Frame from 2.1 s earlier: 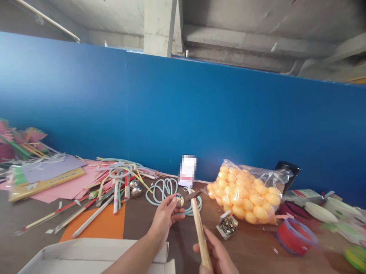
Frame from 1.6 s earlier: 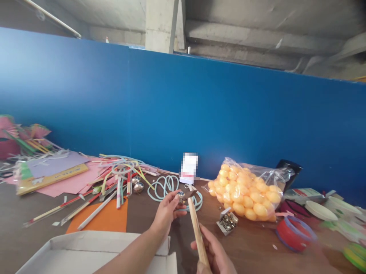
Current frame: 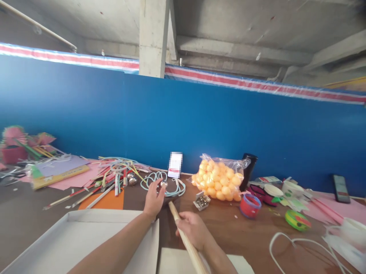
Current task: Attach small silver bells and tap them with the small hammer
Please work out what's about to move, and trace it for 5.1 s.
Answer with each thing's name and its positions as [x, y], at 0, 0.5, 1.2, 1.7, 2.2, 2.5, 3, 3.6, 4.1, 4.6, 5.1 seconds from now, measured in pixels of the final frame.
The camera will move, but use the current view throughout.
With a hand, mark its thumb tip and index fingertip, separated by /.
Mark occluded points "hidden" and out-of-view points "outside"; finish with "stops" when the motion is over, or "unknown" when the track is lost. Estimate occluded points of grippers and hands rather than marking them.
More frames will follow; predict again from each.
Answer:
small hammer with wooden handle: [181, 230] [172, 226] stops
orange ball covered with silver studs: [163, 186] [163, 190] [168, 194] [169, 194] [171, 195] [172, 196] [173, 196] [173, 197] [173, 197] [173, 197] [176, 195]
left hand: [165, 185]/[163, 179] [165, 189]/[162, 183] [168, 194]/[167, 188] [169, 193]/[168, 188] [171, 193]/[171, 189] [173, 193]/[172, 190] [173, 194]/[173, 191] [173, 194]/[173, 191] [174, 195]/[173, 191] [173, 195]/[174, 191] [173, 193]/[177, 189]
right hand: [178, 219]/[174, 221] [190, 209]/[188, 214] [202, 200]/[203, 199] [205, 196]/[204, 198] [203, 194]/[203, 196] [203, 195]/[203, 196] [205, 195]/[204, 196] [205, 196]/[205, 195] [206, 195]/[208, 193] [204, 194]/[205, 194] [192, 200]/[192, 198]

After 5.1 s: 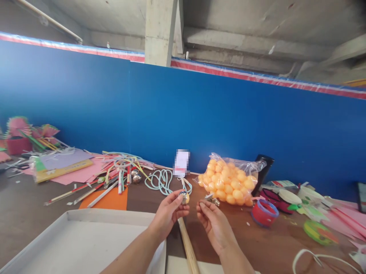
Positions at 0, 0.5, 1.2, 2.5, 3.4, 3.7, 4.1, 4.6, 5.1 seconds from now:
orange ball covered with silver studs: [185, 198] [190, 204] [189, 205] [189, 207] stops
left hand: [182, 196]/[185, 191] [186, 202]/[190, 198] [187, 201]/[190, 204] [187, 202]/[189, 208] stops
right hand: [202, 204]/[202, 201] [198, 204]/[197, 204] [194, 207]/[192, 207] [195, 207]/[194, 210] stops

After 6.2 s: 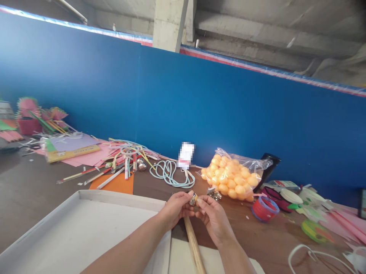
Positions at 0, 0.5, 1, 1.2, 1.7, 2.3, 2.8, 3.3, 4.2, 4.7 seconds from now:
small hammer with wooden handle: [193, 241] [193, 241] [193, 241] [193, 241] [193, 241] [193, 241] [193, 241] [189, 219] [194, 200] [195, 200]
orange ball covered with silver studs: [193, 199] [194, 201] [193, 201] [193, 201] [193, 201] [195, 202] [190, 191] [181, 182] [172, 178] [173, 179]
left hand: [193, 191]/[195, 199] [192, 192]/[194, 200] [194, 194]/[192, 201] [195, 194]/[193, 201] [196, 195]/[193, 202] [196, 196]/[194, 202] [188, 187]/[191, 191] [177, 181]/[179, 180] [173, 177]/[171, 175] [173, 177]/[171, 176]
right hand: [200, 199]/[199, 201] [200, 199]/[199, 201] [200, 200]/[199, 202] [199, 200]/[199, 203] [199, 201]/[200, 204] [198, 201]/[200, 205] [201, 197]/[199, 200] [191, 224]/[191, 222] [192, 207]/[191, 201] [192, 208]/[191, 201]

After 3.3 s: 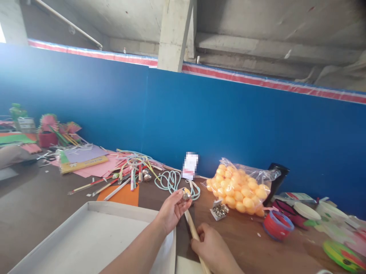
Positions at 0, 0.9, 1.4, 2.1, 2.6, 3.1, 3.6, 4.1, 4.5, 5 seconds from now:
small hammer with wooden handle: [194, 234] [199, 213] [200, 213] [201, 213] [203, 213] [198, 215] stops
orange ball covered with silver studs: [185, 194] [177, 190] [178, 190] [178, 190] [179, 190] [178, 191] stops
left hand: [182, 193]/[184, 191] [178, 188]/[175, 186] [178, 189]/[175, 187] [178, 188]/[176, 186] [175, 187]/[178, 187] stops
right hand: [197, 240]/[197, 238] [197, 221]/[197, 214] [197, 222]/[197, 214] [199, 221]/[198, 213] [200, 223]/[200, 212] [199, 226]/[197, 215] stops

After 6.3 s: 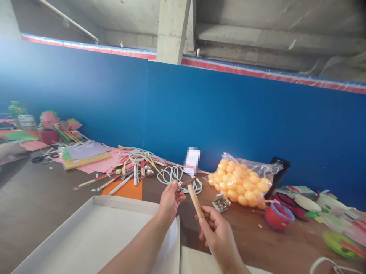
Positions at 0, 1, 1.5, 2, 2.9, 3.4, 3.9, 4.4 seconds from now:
small hammer with wooden handle: [198, 209] [198, 210] [202, 221] [198, 229] [196, 228] [191, 234] stops
orange ball covered with silver studs: [179, 186] [178, 186] [181, 185] [184, 187] [187, 188] [189, 190] [190, 191] [191, 192]
left hand: [176, 182]/[178, 182] [175, 181]/[177, 184] [177, 181]/[182, 181] [180, 182]/[184, 179] [184, 185]/[186, 181] [187, 188]/[189, 183] [190, 191]/[191, 186] [190, 190]/[192, 186]
right hand: [201, 216]/[198, 209] [200, 216]/[198, 208] [200, 216]/[198, 217] [197, 220]/[195, 224] [195, 223]/[194, 226] [205, 210]/[204, 217] [232, 200]/[229, 201] [225, 197]/[224, 198]

